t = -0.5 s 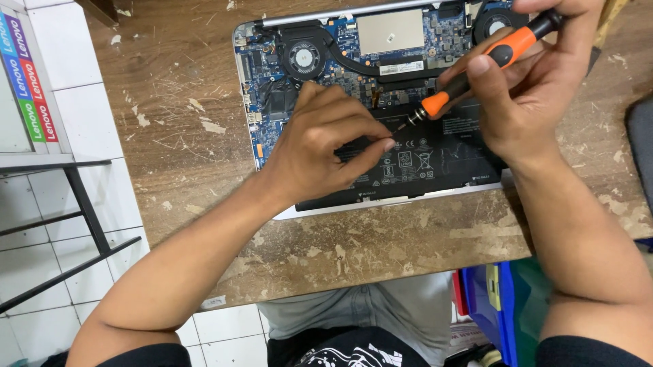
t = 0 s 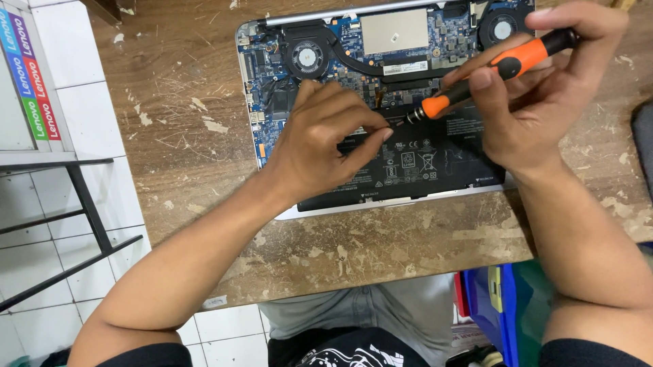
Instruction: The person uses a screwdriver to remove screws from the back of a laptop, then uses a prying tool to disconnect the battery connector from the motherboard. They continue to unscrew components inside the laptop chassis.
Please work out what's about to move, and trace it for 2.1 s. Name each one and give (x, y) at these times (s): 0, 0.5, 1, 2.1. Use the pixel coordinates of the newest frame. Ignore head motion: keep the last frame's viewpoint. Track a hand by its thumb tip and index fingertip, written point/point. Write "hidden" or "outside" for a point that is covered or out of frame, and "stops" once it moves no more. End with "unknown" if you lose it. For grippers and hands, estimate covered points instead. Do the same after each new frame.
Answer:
orange and black screwdriver: (488, 75) (468, 95) (337, 81) (338, 93)
left hand: (391, 131)/(382, 132) (387, 150)/(375, 117) (217, 31)/(271, 37) (273, 72)/(287, 68)
right hand: (482, 71)/(526, 34) (438, 121)/(516, 66) (331, 96)/(343, 41) (337, 103)/(345, 67)

